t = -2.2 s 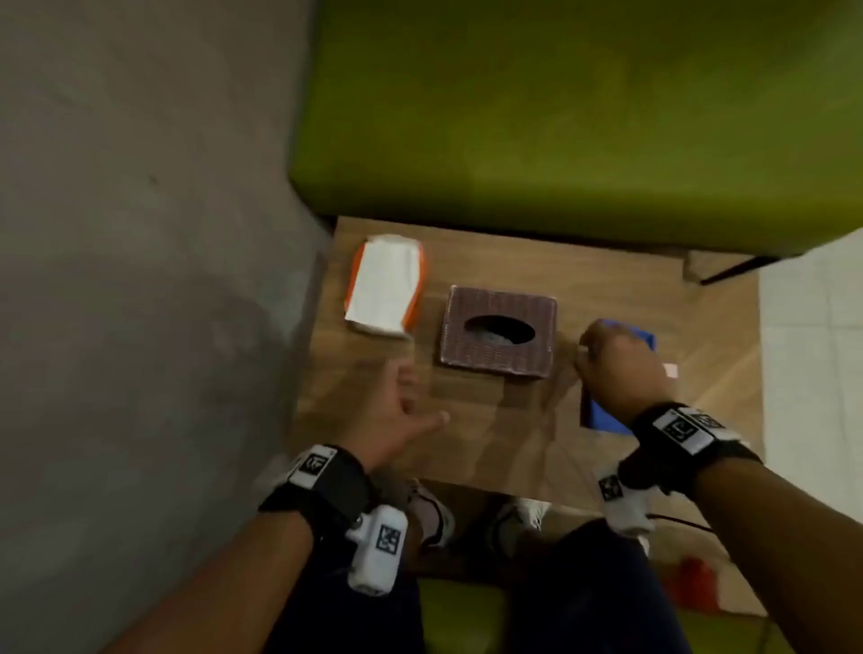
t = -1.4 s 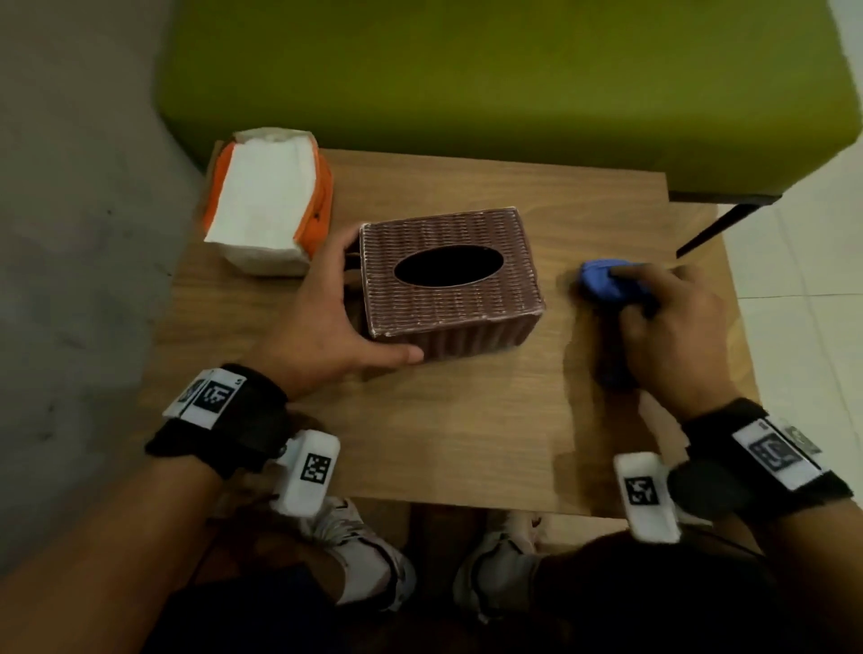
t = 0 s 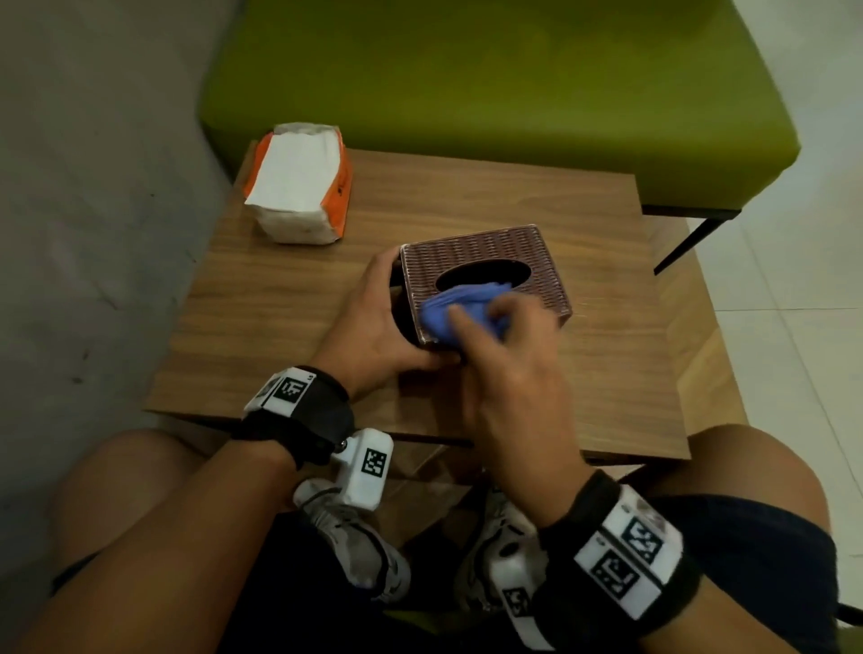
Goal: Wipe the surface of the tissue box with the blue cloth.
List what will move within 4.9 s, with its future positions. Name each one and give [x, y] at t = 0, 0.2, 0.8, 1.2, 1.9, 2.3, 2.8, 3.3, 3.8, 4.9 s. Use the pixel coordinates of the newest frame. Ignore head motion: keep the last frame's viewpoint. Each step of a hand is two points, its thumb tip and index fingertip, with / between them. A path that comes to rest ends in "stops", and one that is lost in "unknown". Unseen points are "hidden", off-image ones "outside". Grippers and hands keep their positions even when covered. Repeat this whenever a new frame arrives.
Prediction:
brown woven tissue box: [483, 286] [478, 290] [480, 290] [480, 290] [476, 294] [471, 258] [464, 263] [469, 258] [465, 263] [486, 253]
blue cloth: [461, 310] [543, 298] [420, 326] [425, 326] [544, 306] [481, 316] [504, 302] [478, 301] [524, 282] [454, 302]
left hand: [453, 357]/[415, 253] [457, 362]/[414, 246] [446, 340]/[408, 254] [448, 346]/[406, 253] [436, 357]/[425, 239] [456, 350]/[470, 274] [480, 351]/[461, 276] [473, 338]/[460, 272] [470, 355]/[457, 278] [470, 338]/[401, 238]
right hand: [477, 357]/[464, 311] [557, 347]/[542, 301] [441, 377]/[419, 336] [445, 375]/[423, 337] [574, 338]/[542, 311] [501, 350]/[483, 316] [526, 339]/[504, 304] [497, 342]/[472, 308] [546, 322]/[523, 281] [487, 331]/[456, 296]

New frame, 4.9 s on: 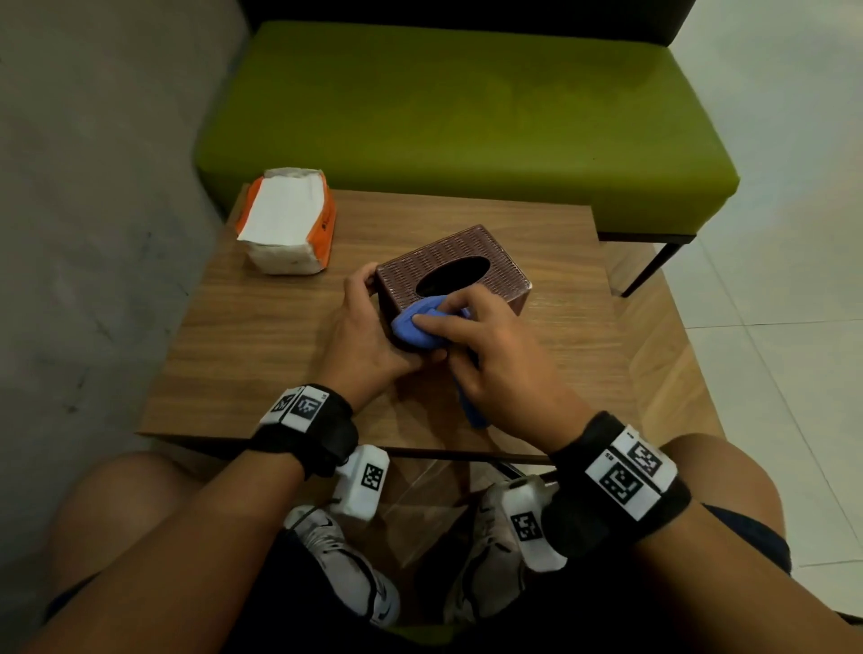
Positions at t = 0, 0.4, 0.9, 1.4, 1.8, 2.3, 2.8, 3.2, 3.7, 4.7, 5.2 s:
brown woven tissue box: [453, 279] [453, 282] [447, 291] [457, 293] [455, 294] [449, 298] [454, 294] [453, 296] [474, 298] [455, 287] [460, 278]
blue cloth: [423, 322] [427, 322] [469, 299] [407, 323] [429, 329] [497, 297] [457, 308] [448, 326] [551, 286] [511, 299] [462, 324]
left hand: [440, 355]/[378, 268] [432, 353]/[380, 268] [432, 363]/[379, 268] [423, 348]/[385, 268] [432, 359]/[389, 272] [427, 364]/[388, 268] [431, 362]/[397, 265] [403, 359]/[396, 260] [479, 359]/[444, 277] [463, 367]/[434, 284] [459, 366]/[442, 279]
right hand: [453, 347]/[425, 317] [456, 356]/[428, 323] [479, 326]/[464, 296] [416, 367]/[396, 330] [453, 365]/[429, 332] [513, 318]/[492, 300] [468, 332]/[451, 320] [463, 352]/[444, 341] [578, 305]/[550, 271] [516, 330]/[506, 296] [474, 351]/[451, 323]

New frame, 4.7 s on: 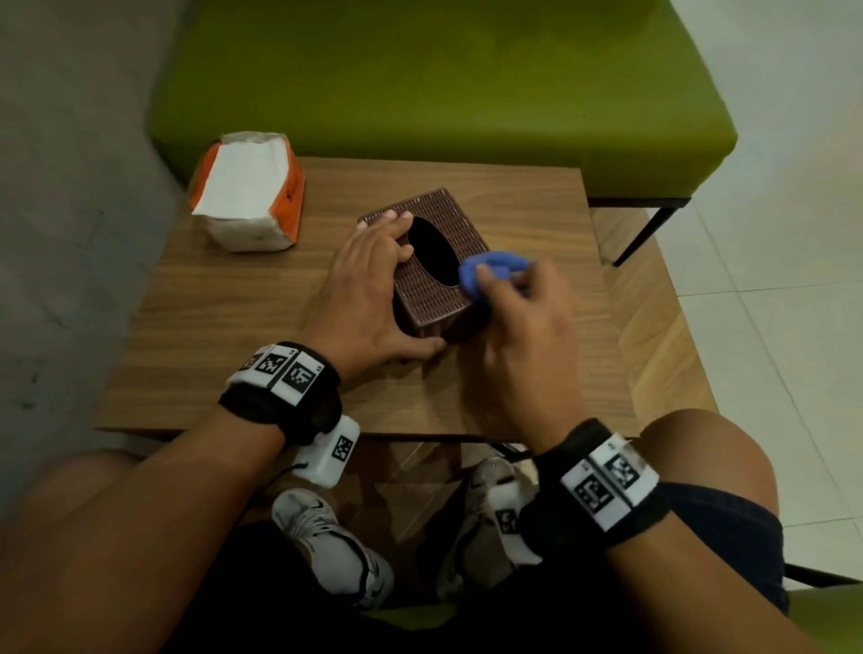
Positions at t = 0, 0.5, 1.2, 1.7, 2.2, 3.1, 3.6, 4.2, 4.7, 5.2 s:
brown woven tissue box: [431, 260] [436, 250] [443, 239] [434, 250] [431, 253] [451, 256] [445, 246] [451, 253] [454, 258] [453, 262]
blue cloth: [491, 272] [437, 301] [432, 290] [421, 234] [404, 238] [469, 253] [442, 273] [462, 274] [443, 295] [520, 272]
left hand: [442, 347]/[409, 258] [437, 346]/[417, 252] [429, 329]/[389, 192] [433, 331]/[384, 189] [433, 331]/[386, 196] [413, 319]/[397, 200] [436, 328]/[383, 221] [436, 321]/[393, 230] [428, 325]/[390, 231] [427, 329]/[394, 229]
right hand: [497, 306]/[486, 268] [451, 330]/[426, 301] [460, 298]/[423, 294] [450, 248]/[418, 237] [432, 240]/[399, 249] [487, 249]/[462, 240] [466, 274]/[434, 249] [472, 291]/[461, 277] [456, 308]/[440, 298] [540, 269]/[516, 260]

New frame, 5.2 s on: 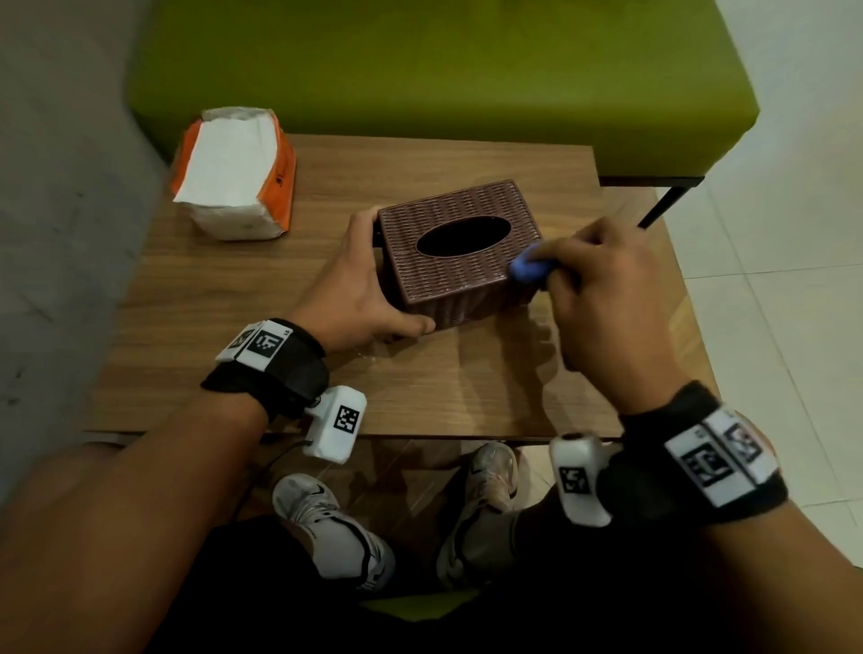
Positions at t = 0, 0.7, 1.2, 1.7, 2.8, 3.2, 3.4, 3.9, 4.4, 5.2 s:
brown woven tissue box: [458, 251] [465, 262] [467, 276] [483, 277] [452, 288] [445, 290] [453, 292] stops
blue cloth: [531, 264] [425, 299] [381, 301] [376, 265] [505, 232] [416, 243] [499, 225] [505, 229] [502, 228] [528, 307]
left hand: [431, 323]/[395, 215] [421, 344]/[398, 226] [420, 362]/[387, 243] [436, 358]/[394, 244] [432, 367]/[395, 241] [436, 366]/[401, 240] [435, 368]/[396, 241] [435, 373]/[392, 244] stops
right hand: [554, 262]/[527, 251] [455, 333]/[428, 313] [404, 319]/[387, 297] [403, 276]/[389, 261] [527, 220]/[508, 225] [436, 241]/[429, 236] [514, 218]/[497, 227] [534, 225]/[508, 227] [532, 229]/[504, 229] [545, 315]/[532, 301]

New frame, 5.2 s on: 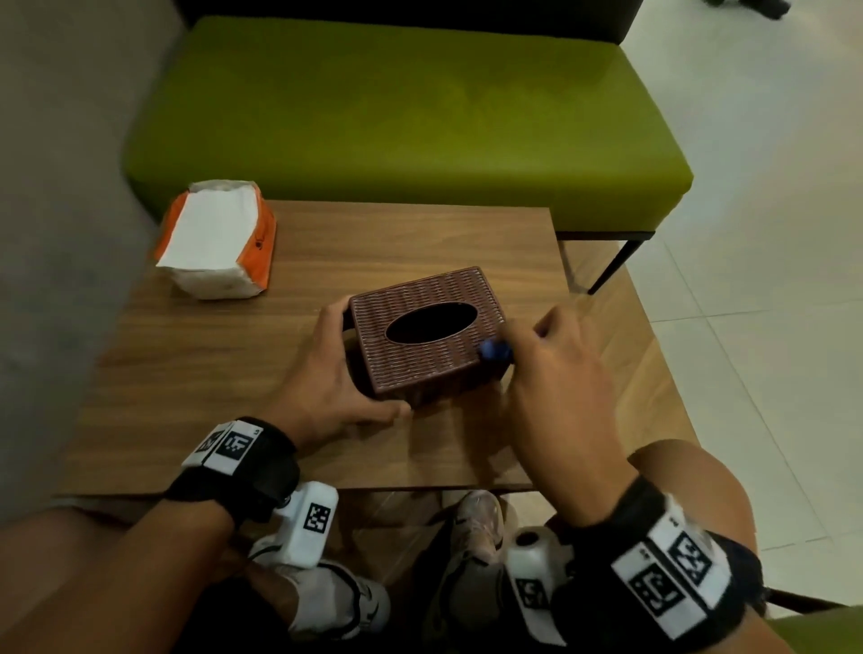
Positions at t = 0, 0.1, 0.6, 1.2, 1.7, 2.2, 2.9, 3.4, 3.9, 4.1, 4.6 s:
brown woven tissue box: [430, 334] [429, 331] [433, 325] [432, 330] [436, 331] [425, 335] [439, 334] [435, 333] [434, 321] [430, 320] [427, 308]
blue cloth: [494, 351] [433, 372] [410, 384] [362, 387] [370, 384] [467, 284] [504, 329] [493, 324] [558, 338] [521, 331] [512, 307]
left hand: [408, 413]/[366, 296] [411, 411]/[369, 295] [410, 406]/[368, 293] [401, 377]/[363, 292] [405, 387]/[366, 295] [407, 407]/[374, 296] [413, 408]/[378, 293] [412, 408]/[375, 296] [410, 370]/[358, 266] [398, 342]/[372, 268] [407, 391]/[366, 264]
right hand: [509, 358]/[497, 346] [440, 384]/[434, 371] [411, 396]/[407, 386] [383, 403]/[372, 383] [394, 410]/[387, 390] [484, 288]/[476, 277] [514, 320]/[500, 322] [507, 321]/[492, 320] [576, 292]/[560, 269] [532, 291]/[522, 265] [514, 252]/[507, 239]

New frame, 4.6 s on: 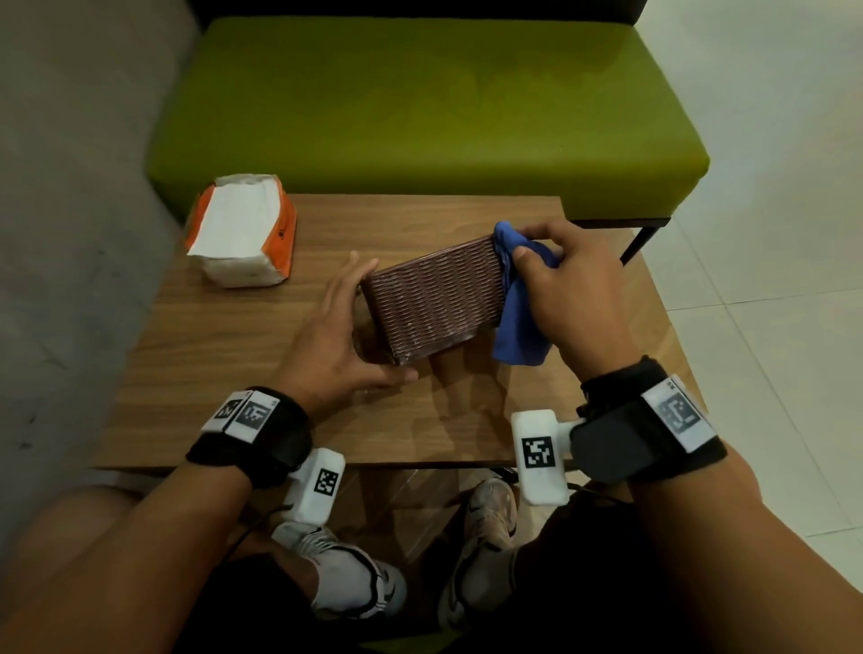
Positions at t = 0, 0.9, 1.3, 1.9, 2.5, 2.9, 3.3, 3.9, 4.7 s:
brown woven tissue box: [436, 299] [437, 291] [443, 292] [442, 298] [446, 291] [453, 288] [447, 294] [439, 307] [449, 296]
blue cloth: [519, 297] [475, 310] [433, 328] [489, 315] [429, 318] [400, 314] [413, 308] [457, 278] [426, 302]
left hand: [418, 379]/[377, 258] [404, 360]/[378, 281] stops
right hand: [520, 242]/[513, 230] [472, 340]/[468, 317] [435, 360]/[431, 331] [496, 347]/[484, 316] [432, 345]/[425, 314] [407, 338]/[396, 312] [422, 301]/[409, 285] [458, 303]/[448, 280] [431, 334]/[421, 306]

